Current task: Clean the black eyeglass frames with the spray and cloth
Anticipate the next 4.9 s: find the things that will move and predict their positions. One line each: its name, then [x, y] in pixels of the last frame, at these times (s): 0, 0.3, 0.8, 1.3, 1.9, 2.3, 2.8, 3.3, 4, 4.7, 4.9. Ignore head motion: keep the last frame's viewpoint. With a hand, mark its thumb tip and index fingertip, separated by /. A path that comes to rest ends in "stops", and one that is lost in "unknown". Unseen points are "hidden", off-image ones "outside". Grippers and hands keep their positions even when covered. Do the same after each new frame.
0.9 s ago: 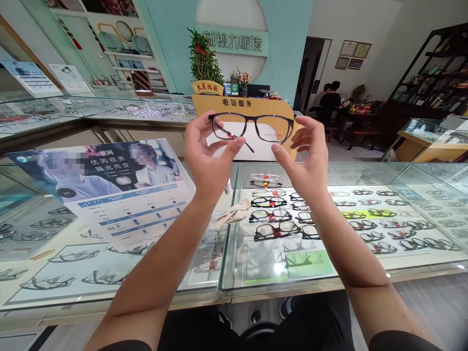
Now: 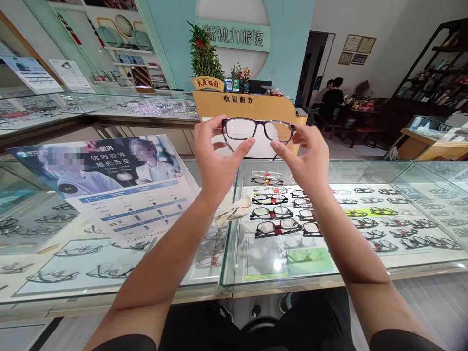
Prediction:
black eyeglass frames: [259, 130] [256, 127] [267, 123] [270, 125] [257, 132] [256, 133] [260, 131] [267, 128] [263, 128] [252, 128] [256, 132]
left hand: [253, 144]/[227, 118] [252, 146]/[214, 108] [251, 145]/[226, 117] [255, 142]/[233, 129] [257, 147]/[225, 126] [259, 149]/[227, 127] [257, 146]/[228, 126] [254, 144]/[232, 126] [253, 148]/[225, 116] [248, 142]/[216, 117] [250, 145]/[220, 118]
right hand: [270, 144]/[284, 127] [272, 145]/[291, 111] [279, 141]/[305, 106] [281, 136]/[303, 104] [275, 141]/[280, 124] [275, 141]/[279, 127] [277, 141]/[285, 119] [280, 141]/[298, 112] [276, 143]/[294, 114] [284, 141]/[286, 116] [293, 135]/[284, 118]

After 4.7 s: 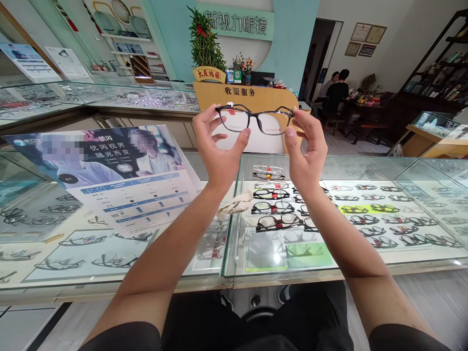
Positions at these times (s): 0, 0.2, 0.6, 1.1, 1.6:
black eyeglass frames: [255, 120] [259, 123] [260, 125] [263, 136] [270, 144]
left hand: [250, 135]/[217, 108] [253, 138]/[222, 108] [254, 137]/[224, 108] [268, 147]/[239, 110] [274, 153]/[258, 118]
right hand: [288, 134]/[291, 107] [297, 126]/[289, 110] [281, 129]/[280, 112] [280, 133]/[276, 131] [274, 146]/[272, 150]

